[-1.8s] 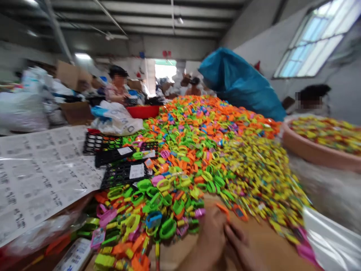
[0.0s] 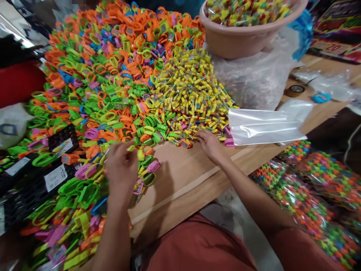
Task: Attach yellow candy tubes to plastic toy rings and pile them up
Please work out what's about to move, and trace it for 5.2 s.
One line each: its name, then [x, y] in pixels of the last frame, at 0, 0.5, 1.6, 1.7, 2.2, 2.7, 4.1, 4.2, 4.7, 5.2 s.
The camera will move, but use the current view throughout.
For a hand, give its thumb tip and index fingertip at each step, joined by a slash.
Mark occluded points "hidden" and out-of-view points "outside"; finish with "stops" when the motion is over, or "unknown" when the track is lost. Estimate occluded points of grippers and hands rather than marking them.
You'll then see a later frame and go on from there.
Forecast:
orange toy ring: [186, 143] [186, 143] [184, 145] [181, 143] [176, 150] [175, 156] hidden hidden hidden hidden
yellow candy tube: hidden hidden [192, 146] [188, 146] [184, 155] [182, 161] hidden hidden hidden hidden
yellow candy tube: hidden hidden hidden hidden hidden hidden hidden hidden [186, 146] [183, 154]
left hand: [138, 151]/[137, 144] [183, 152]/[184, 148] [181, 142]/[180, 143] [183, 146]/[181, 145] [178, 158]/[184, 154] [173, 164]/[180, 160] [154, 127]/[150, 127] [157, 128]/[153, 127] [153, 148]/[156, 150] unknown
right hand: [199, 138]/[193, 138] [200, 148]/[195, 138] [190, 149]/[187, 146] [190, 149]/[188, 146] [184, 158]/[180, 152] [179, 164]/[177, 160] [183, 147]/[181, 147] [183, 147]/[181, 147] [187, 149]/[184, 150] [183, 157]/[179, 153]

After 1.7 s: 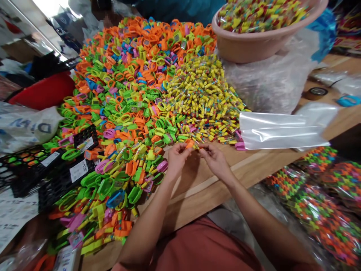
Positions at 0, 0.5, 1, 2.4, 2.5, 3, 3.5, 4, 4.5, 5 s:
orange toy ring: [190, 145] [186, 151] [184, 156] hidden hidden hidden hidden hidden hidden hidden
yellow candy tube: [198, 148] [193, 155] [191, 161] hidden hidden hidden hidden hidden hidden hidden
green toy ring: hidden hidden hidden hidden hidden hidden hidden [175, 149] [178, 156] [181, 159]
yellow candy tube: hidden hidden hidden hidden hidden [195, 147] [192, 155] [188, 161] [184, 163] [186, 166]
left hand: [192, 147]/[190, 146] [187, 159]/[193, 155] [182, 164]/[190, 161] [165, 129]/[161, 128] [168, 129]/[164, 128] [164, 148]/[167, 150] unknown
right hand: [199, 150]/[197, 148] [193, 158]/[190, 152] [189, 164]/[187, 160] [192, 148]/[190, 148] [192, 148]/[190, 148] [196, 151]/[193, 151] [192, 157]/[188, 154] [188, 163]/[186, 160] [184, 166]/[182, 164] [183, 168]/[184, 169]

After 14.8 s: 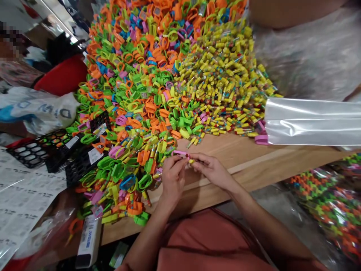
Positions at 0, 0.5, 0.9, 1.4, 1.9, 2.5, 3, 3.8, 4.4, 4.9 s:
pink toy ring: [181, 154] [181, 157] [115, 153] [108, 164] stops
yellow toy ring: [184, 134] [184, 134] [184, 134] [183, 137] [181, 140] [185, 147] [130, 136] hidden hidden hidden
yellow candy tube: hidden hidden hidden hidden [189, 147] [193, 154] hidden hidden hidden hidden
orange toy ring: [176, 134] [176, 134] [176, 134] [176, 134] [176, 134] [176, 134] [176, 134] [185, 139] [186, 144] [135, 144]
yellow candy tube: hidden hidden hidden hidden hidden hidden [200, 142] [192, 143] [193, 151] hidden
left hand: [184, 163]/[189, 158] [185, 166]/[193, 162] [126, 152]/[120, 145] [180, 134]/[185, 137] [184, 149]/[190, 145] [184, 157]/[193, 154] [136, 139]/[134, 129] [184, 145]/[189, 141] [183, 153]/[192, 149] [141, 150]/[145, 148]
right hand: [191, 164]/[184, 157] [189, 164]/[187, 164] [187, 145]/[183, 145] [199, 146]/[195, 143] [189, 149]/[187, 147] [190, 156]/[189, 153] [203, 142]/[196, 142] [191, 144]/[189, 141] [192, 153]/[190, 148] [214, 158]/[210, 157]

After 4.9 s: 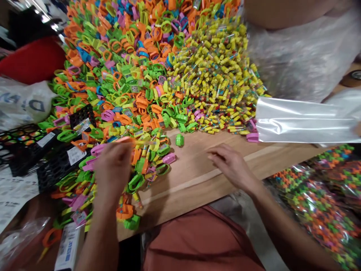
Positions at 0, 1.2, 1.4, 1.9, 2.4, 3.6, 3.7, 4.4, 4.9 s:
green toy ring: [179, 140] [184, 143] [183, 146] [182, 149] hidden hidden hidden hidden hidden
yellow candy tube: [210, 154] [193, 151] [192, 153] [187, 155] hidden hidden hidden hidden hidden
orange toy ring: hidden hidden hidden hidden hidden [184, 142] [187, 144] [186, 149] [185, 146]
yellow candy tube: hidden hidden hidden hidden hidden [190, 135] [193, 138] [198, 148] [198, 153]
left hand: [132, 148]/[137, 145] [186, 150]/[181, 149] [186, 151]/[182, 150] [187, 156]/[184, 155] unknown
right hand: [209, 156]/[205, 154] [193, 153]/[190, 150] [193, 156]/[190, 152] [186, 157]/[186, 158] [211, 133]/[208, 132] [193, 137]/[189, 134] [194, 138]/[189, 135] [190, 151]/[185, 144] [187, 154]/[190, 154]

